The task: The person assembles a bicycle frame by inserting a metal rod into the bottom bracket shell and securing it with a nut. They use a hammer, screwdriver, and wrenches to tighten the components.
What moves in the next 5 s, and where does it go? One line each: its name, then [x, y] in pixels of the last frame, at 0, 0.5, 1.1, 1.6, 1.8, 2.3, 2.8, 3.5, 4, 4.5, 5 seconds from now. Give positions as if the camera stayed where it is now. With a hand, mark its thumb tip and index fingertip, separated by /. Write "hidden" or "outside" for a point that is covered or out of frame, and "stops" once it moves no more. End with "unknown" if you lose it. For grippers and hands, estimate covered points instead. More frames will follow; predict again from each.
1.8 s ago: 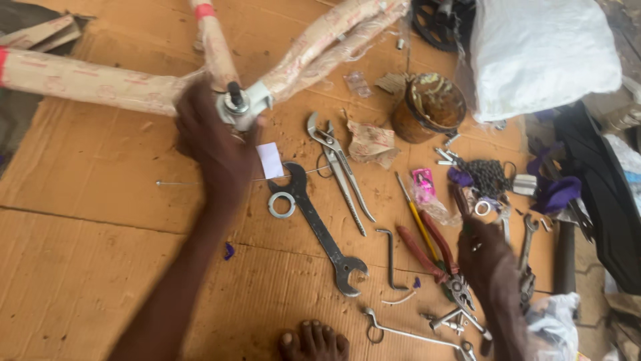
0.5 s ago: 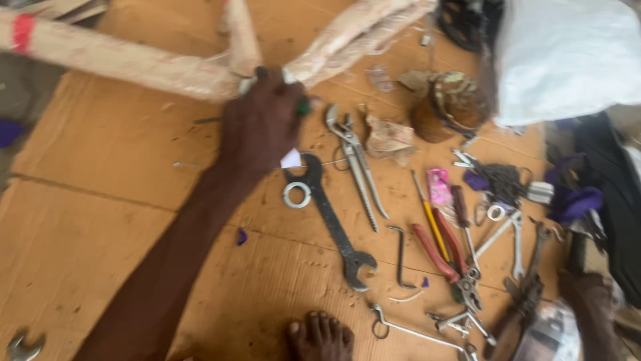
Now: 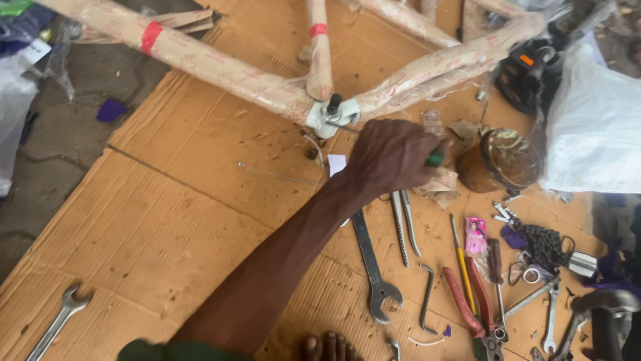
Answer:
green-handled screwdriver: [386, 141] [386, 128] [387, 124] [384, 112] [383, 121] [385, 122] [373, 123] [391, 125] [380, 125] stops
black-handled hammer: [606, 326] [526, 220] [505, 133] [531, 171] [484, 185] [474, 194] [541, 237] [500, 221] [481, 213] [510, 201] [476, 204]
left hand: [444, 147]/[418, 157] [447, 127]/[425, 132] [438, 128]/[439, 116] [431, 83]/[410, 117] [428, 96]/[413, 124] [425, 114]/[417, 123] [411, 100]/[389, 124] [430, 136]/[422, 135] [422, 127]/[412, 129] [422, 116]/[408, 124] [415, 125]/[408, 128]
right hand: [602, 336]/[604, 336] [473, 228]/[478, 213] [443, 143]/[449, 135] [476, 165]/[500, 154] [454, 200]/[469, 188] [450, 204]/[463, 202] [459, 215]/[471, 213] [444, 216]/[460, 215] [430, 214]/[449, 212] [449, 205]/[476, 191] [429, 205]/[449, 204]

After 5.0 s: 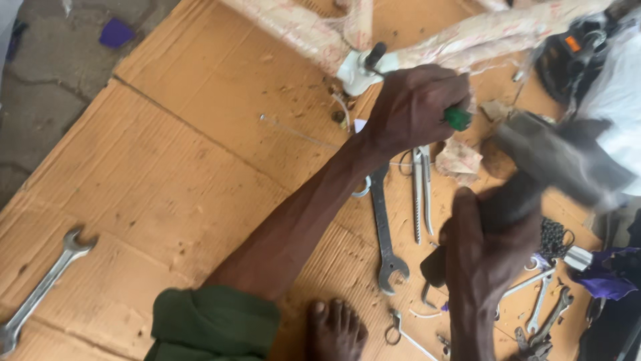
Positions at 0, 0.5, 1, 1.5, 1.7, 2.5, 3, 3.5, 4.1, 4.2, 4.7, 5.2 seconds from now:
green-handled screwdriver: [421, 96] [412, 91] [417, 89] [415, 91] [416, 92] [413, 91] [421, 112] [313, 78] [308, 109] [309, 105] [421, 5] [437, 15]
black-handled hammer: [516, 196] [486, 187] [556, 256] [552, 240] [542, 257] [505, 232] [504, 235] [380, 232] [377, 233] stops
left hand: [458, 102]/[451, 105] [452, 96]/[435, 98] [457, 94]/[444, 99] [449, 103]/[440, 105] [453, 99]/[441, 104] [440, 107]/[429, 105] [464, 97]/[447, 107] [294, 17]/[312, 45] [295, 46]/[303, 66] [298, 37]/[306, 62] outside outside/[470, 1]
right hand: [463, 190]/[484, 192] [444, 186]/[458, 194] [481, 201]/[498, 211] [493, 206]/[510, 218] [492, 201]/[506, 213] [461, 208]/[476, 209] [461, 212]/[473, 210] [365, 237]/[369, 251] [360, 231]/[366, 247] stops

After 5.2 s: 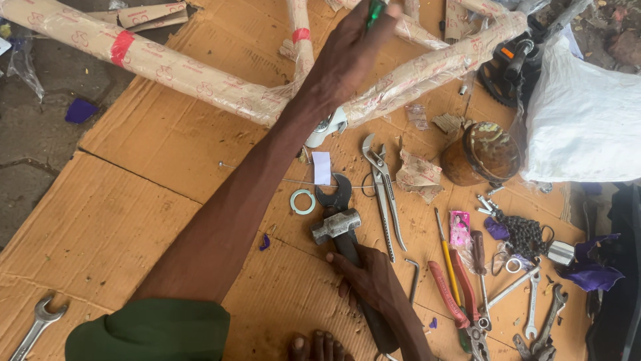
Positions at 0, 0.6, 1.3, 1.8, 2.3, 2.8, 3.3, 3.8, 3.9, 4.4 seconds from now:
green-handled screwdriver: [357, 52] [335, 58] [366, 63] [364, 70] [367, 67] [369, 66] [370, 70] [359, 70] [356, 68] [322, 48]
black-handled hammer: [351, 258] [351, 262] [425, 225] outside [532, 13] [545, 30] [558, 45] [537, 73] [505, 73] [392, 212]
left hand: [392, 22]/[384, 36] [366, 35]/[353, 52] [391, 45]/[384, 43] [396, 46]/[388, 56] [398, 50]/[385, 61] [397, 52]/[387, 65] [402, 53]/[385, 63] [384, 51]/[379, 58] [380, 45]/[372, 53] [335, 14]/[343, 32]
right hand: [330, 254]/[341, 272] [330, 256]/[341, 275] [399, 233]/[410, 205] [476, 30]/[489, 2] [484, 56]/[493, 29] [501, 49]/[509, 28] [512, 22]/[524, 5] [521, 30]/[523, 33] [476, 85]/[481, 75] [347, 217]/[346, 196]

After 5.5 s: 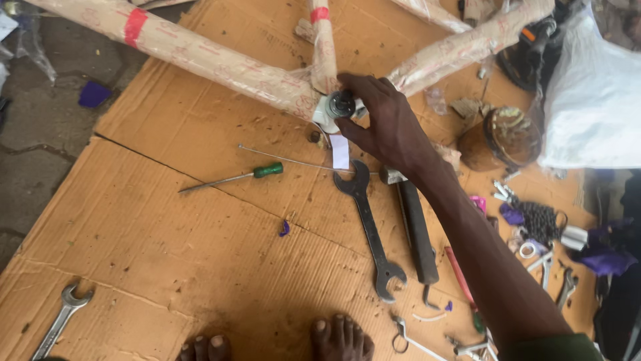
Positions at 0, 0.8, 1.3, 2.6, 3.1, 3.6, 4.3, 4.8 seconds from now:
left hand: [178, 237]/[173, 227] [226, 334]/[216, 323] [218, 354]/[209, 341] [177, 277]/[170, 276] [65, 89]/[69, 93] outside [320, 62]/[331, 79] [346, 135]/[332, 101]
right hand: [338, 123]/[341, 79] [333, 116]/[345, 92] [336, 120]/[332, 90] [317, 123]/[346, 105] [331, 127]/[330, 85] [359, 72]/[363, 80] [393, 67]/[385, 89] [409, 108]/[400, 129]

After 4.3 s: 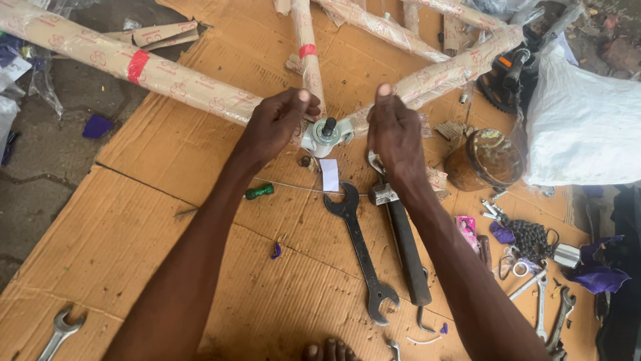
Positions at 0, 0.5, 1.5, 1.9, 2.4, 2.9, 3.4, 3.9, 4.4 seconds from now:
black-handled hammer: [403, 236] [403, 236] [403, 236] [403, 236] [403, 236] [302, 240] [266, 276] stops
silver slip-joint pliers: [382, 175] [382, 175] [392, 198] [404, 208] [376, 209] [317, 232] [358, 239] [375, 202] [381, 201]
left hand: [307, 94]/[318, 108] [335, 160]/[321, 128] [332, 148]/[325, 127] [337, 148]/[323, 131] [335, 150]/[333, 122] [331, 143]/[338, 121] [332, 150]/[332, 112] [335, 145]/[313, 124] [318, 151]/[324, 114]
right hand: [374, 97]/[369, 116] [393, 133]/[387, 153] [388, 212]/[402, 198] [393, 204]/[387, 195] [367, 217]/[355, 210] [312, 258]/[313, 241] [352, 264]/[344, 241] [382, 236]/[362, 191] [387, 238]/[368, 195]

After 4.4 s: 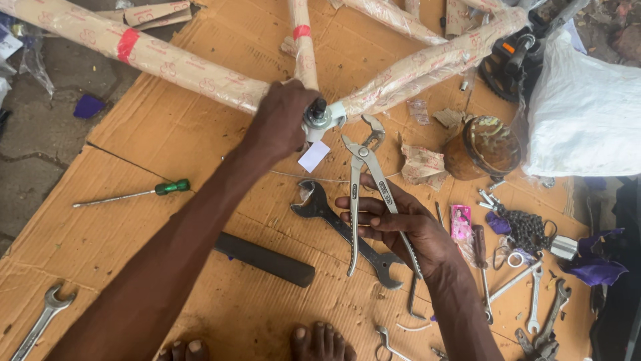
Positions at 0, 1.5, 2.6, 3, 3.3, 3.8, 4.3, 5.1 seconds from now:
silver slip-joint pliers: [371, 186] [366, 189] [366, 187] [364, 180] [356, 166] [328, 164] [330, 169] [320, 166]
left hand: [311, 136]/[318, 98] [327, 129]/[320, 110] [332, 130]/[317, 112] [331, 120]/[330, 96] [349, 160]/[338, 177] [322, 148]/[337, 152] [323, 148]/[331, 157] [261, 120]/[244, 84]
right hand: [377, 224]/[360, 180] [368, 224]/[354, 180] [368, 225]/[353, 181] [362, 210]/[352, 175] [363, 180]/[348, 185] [326, 202]/[318, 211] [345, 202]/[320, 180] [322, 184]/[295, 197]

